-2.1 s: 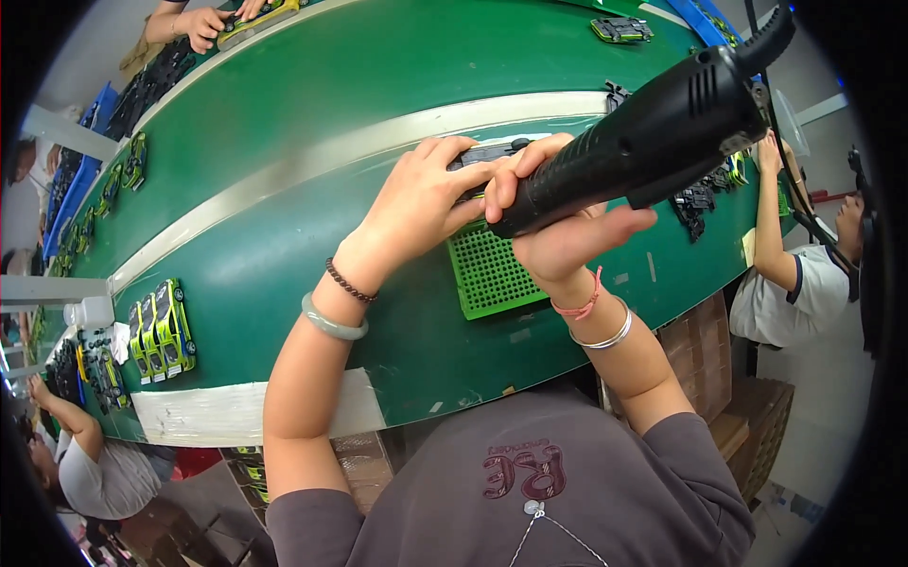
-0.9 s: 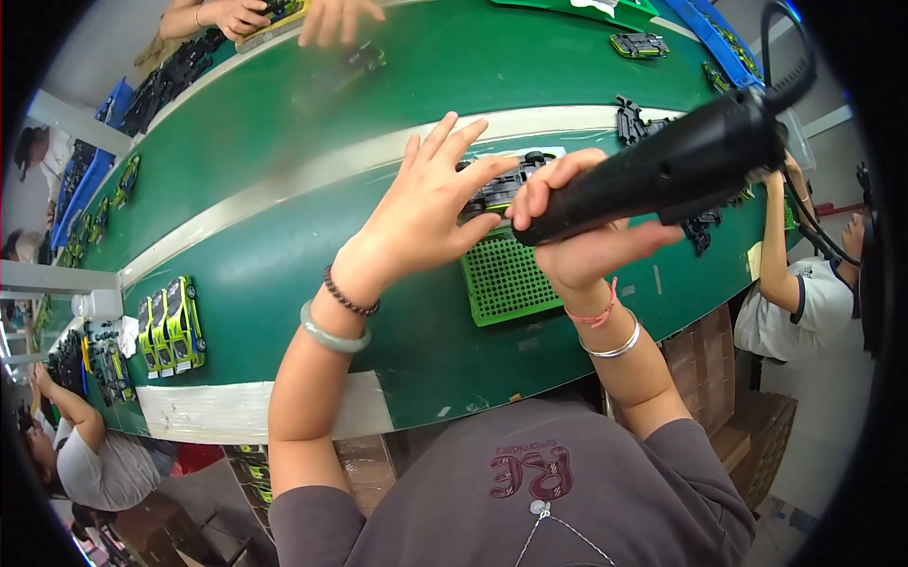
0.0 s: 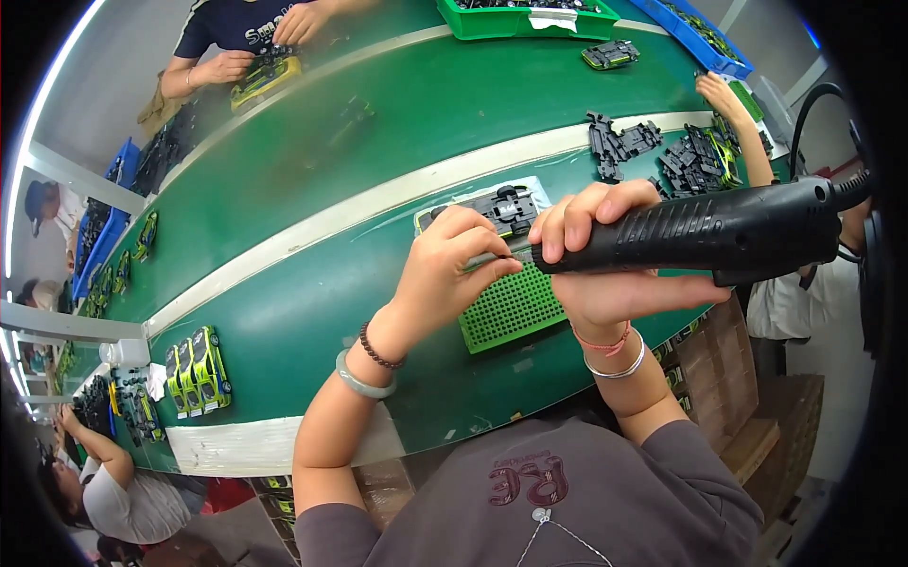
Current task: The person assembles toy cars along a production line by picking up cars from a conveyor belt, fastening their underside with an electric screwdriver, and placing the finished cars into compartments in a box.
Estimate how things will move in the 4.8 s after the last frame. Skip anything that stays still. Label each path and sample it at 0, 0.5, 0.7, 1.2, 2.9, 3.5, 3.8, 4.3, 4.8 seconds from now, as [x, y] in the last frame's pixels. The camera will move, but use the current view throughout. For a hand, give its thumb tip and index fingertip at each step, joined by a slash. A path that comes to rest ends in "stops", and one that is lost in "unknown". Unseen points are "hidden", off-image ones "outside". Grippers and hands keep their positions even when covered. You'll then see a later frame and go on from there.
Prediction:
black electric screwdriver: [688, 231] [664, 180] [560, 101] [468, 106] [661, 178] [659, 169] [660, 167] [655, 148] [663, 158]
lime green toy car: [490, 215] [486, 227] [471, 229] [488, 221] [322, 129] [164, 246] [155, 301] [310, 557] [350, 523]
left hand: [516, 270]/[500, 254] [504, 267]/[494, 213] [449, 268]/[438, 207] [447, 260]/[438, 206] [329, 98]/[324, 86] [163, 275]/[152, 253] [158, 338]/[139, 316] [304, 557]/[292, 561] [319, 524]/[324, 531]
right hand: [726, 314]/[615, 208] [712, 269]/[569, 172] [600, 189]/[455, 149] [493, 177]/[415, 175] [681, 216]/[620, 189] [679, 206]/[623, 173] [678, 195]/[620, 169] [665, 162]/[602, 141] [687, 176]/[626, 157]

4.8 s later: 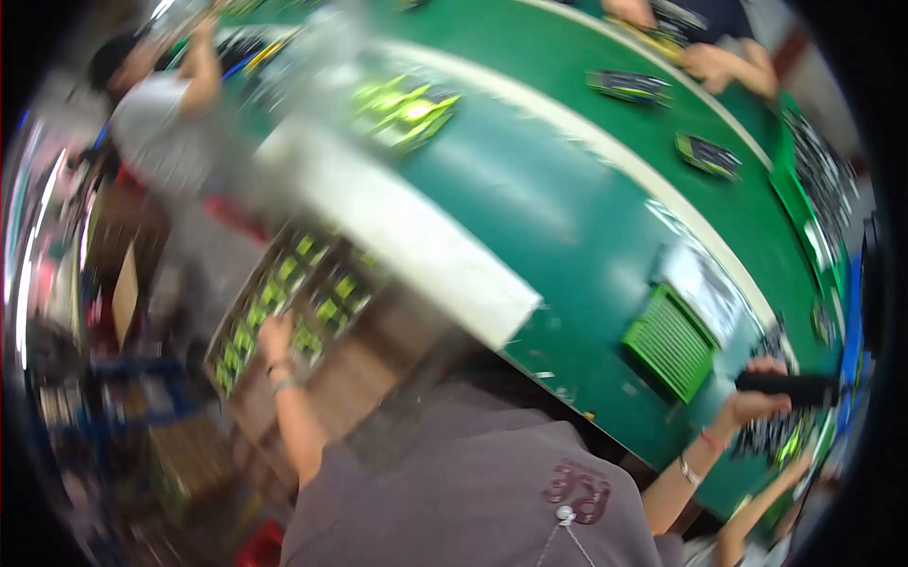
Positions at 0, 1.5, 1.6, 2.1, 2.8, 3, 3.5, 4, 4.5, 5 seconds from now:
black electric screwdriver: [787, 387] [791, 385] [791, 386] [795, 412] [780, 364] [780, 366] [779, 354] [825, 383] [822, 340] [817, 325]
lime green toy car: [707, 156] [707, 278] [707, 284] [704, 292] stops
left hand: [286, 313]/[279, 322] [686, 277]/[716, 263] [686, 289]/[718, 277] [687, 300]/[718, 294] stops
right hand: [787, 412]/[773, 361] [778, 406]/[757, 360] [778, 408]/[757, 360] [776, 454]/[769, 370] [761, 416]/[727, 321] [760, 416]/[727, 321] [758, 403]/[720, 315] [804, 445]/[802, 333] [812, 383]/[786, 301] [811, 352]/[775, 295]

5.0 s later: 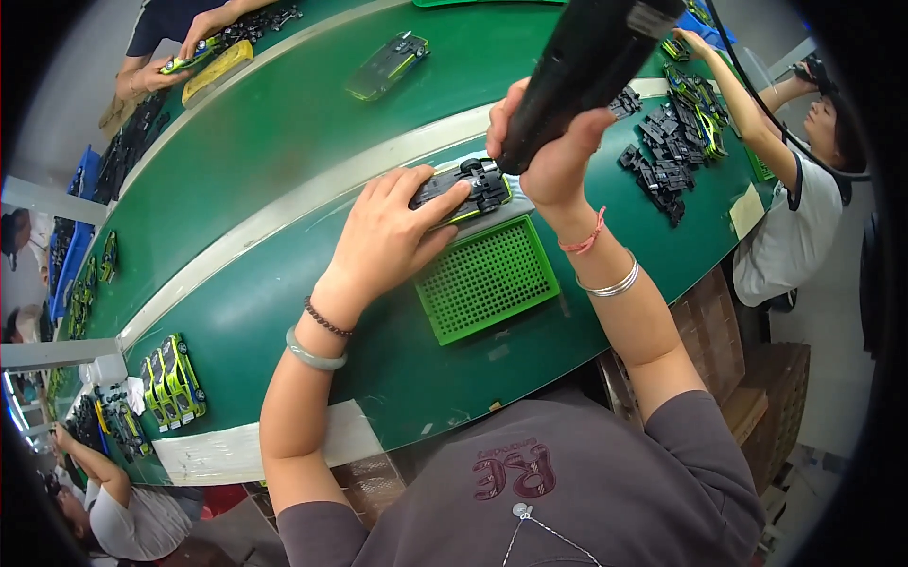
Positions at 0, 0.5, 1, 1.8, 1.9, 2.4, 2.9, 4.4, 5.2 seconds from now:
black electric screwdriver: [585, 71] [563, 72] [578, 165] [537, 154] [541, 154] [459, 67] [372, 95] [648, 161] [648, 157]
lime green toy car: [461, 194] [461, 195] [452, 186] [445, 188] [443, 198] [426, 212] [436, 204] [323, 133] [169, 249]
left hand: [446, 228]/[464, 186] [449, 229]/[465, 189] [449, 229]/[464, 187] [442, 233]/[458, 183] [433, 241]/[428, 160] [404, 243]/[392, 189] [400, 249]/[387, 197] [324, 131]/[319, 108] [148, 231]/[145, 235]
right hand: [613, 111]/[504, 115] [598, 96]/[498, 118] [625, 247]/[474, 209] [553, 240]/[453, 215] [577, 235]/[464, 200] [517, 152]/[377, 140] [399, 124]/[353, 166] [658, 209]/[594, 169] [664, 206]/[601, 164]

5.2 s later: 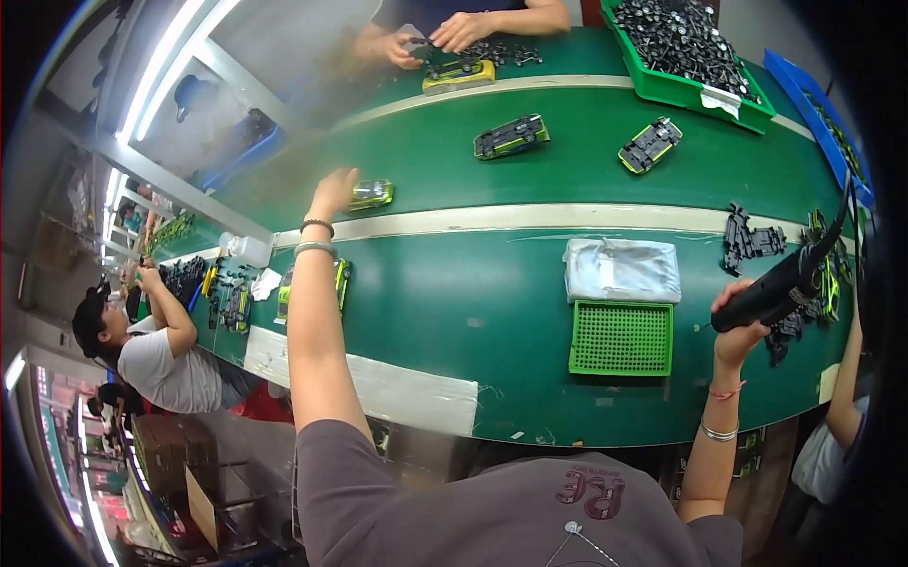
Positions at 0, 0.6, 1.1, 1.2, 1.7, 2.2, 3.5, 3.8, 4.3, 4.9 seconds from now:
black electric screwdriver: [770, 291] [774, 286] [777, 256] [776, 255] [787, 266] [772, 291] [768, 282] [767, 282] [760, 276] [756, 270]
lime green toy car: [366, 194] [498, 159] [363, 263] [295, 355] [357, 490] hidden hidden hidden hidden hidden
lime green toy car: [511, 136] [511, 136] [511, 136] [511, 136] [511, 136] [511, 136] [564, 195] [622, 264] [628, 264] [620, 264]
left hand: [356, 171]/[349, 172] [498, 176]/[491, 150] [382, 289]/[344, 266] [316, 363]/[285, 357] [358, 485]/[355, 493] [339, 256]/[327, 243] [550, 222]/[550, 183] [598, 285]/[623, 251] [644, 263]/[640, 230] [643, 271]/[632, 242]
right hand: [767, 333]/[737, 286] [774, 325]/[741, 281] [781, 288]/[751, 250] [781, 288]/[752, 249] [797, 295]/[762, 254] [768, 335]/[742, 287] [762, 320]/[725, 286] [760, 320]/[726, 287] [748, 312]/[724, 292] [739, 300]/[724, 291]

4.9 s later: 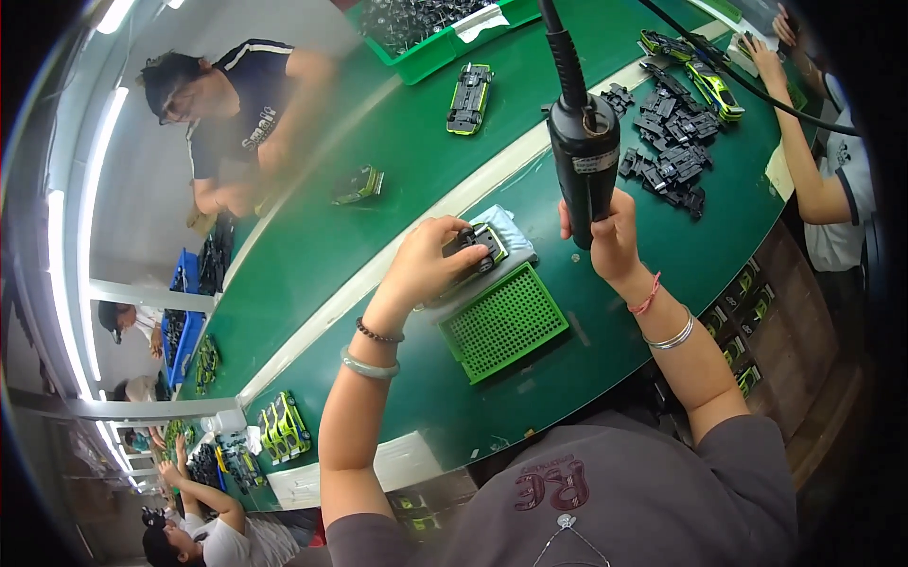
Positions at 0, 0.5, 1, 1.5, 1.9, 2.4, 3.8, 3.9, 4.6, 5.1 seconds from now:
black electric screwdriver: [585, 163] [572, 164] [571, 163] [583, 170] [623, 166] [535, 214] [528, 131] [525, 130] [527, 134] [585, 230]
left hand: [484, 251]/[465, 229] [488, 253]/[461, 218] [486, 245]/[457, 235] [463, 231]/[451, 222] [476, 281]/[471, 255] [465, 286]/[472, 251] [465, 287]/[475, 251] [465, 287]/[474, 253] [464, 287]/[472, 249] [485, 277]/[469, 274]
right hand: [581, 211]/[569, 209] [597, 222]/[567, 215] [593, 220]/[567, 216] [588, 221]/[565, 209] [644, 229]/[581, 193] [608, 280]/[479, 258] [615, 196]/[479, 166] [576, 180]/[482, 165] [589, 190]/[476, 170] [678, 323]/[482, 226]

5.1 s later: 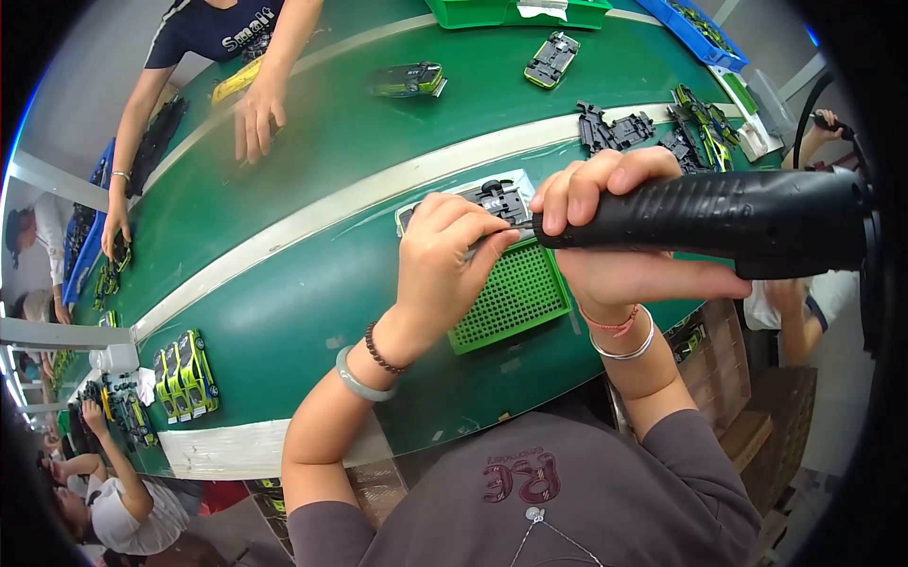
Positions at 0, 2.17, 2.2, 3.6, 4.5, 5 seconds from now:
black electric screwdriver: [702, 223] [648, 155] [635, 164] [578, 131] [402, 111] [626, 86]
lime green toy car: [480, 207] [472, 215] [469, 217] [449, 220] [458, 220] [424, 202]
left hand: [514, 239]/[499, 230] [438, 253]/[466, 206] [438, 251]/[467, 206] [414, 258]/[414, 190] [423, 266]/[419, 209] [389, 232]/[378, 177]
right hand: [728, 321]/[623, 180] [674, 214]/[532, 158] [685, 252]/[532, 175] [635, 237]/[460, 170] [425, 177]/[379, 180] [679, 164]/[524, 104]

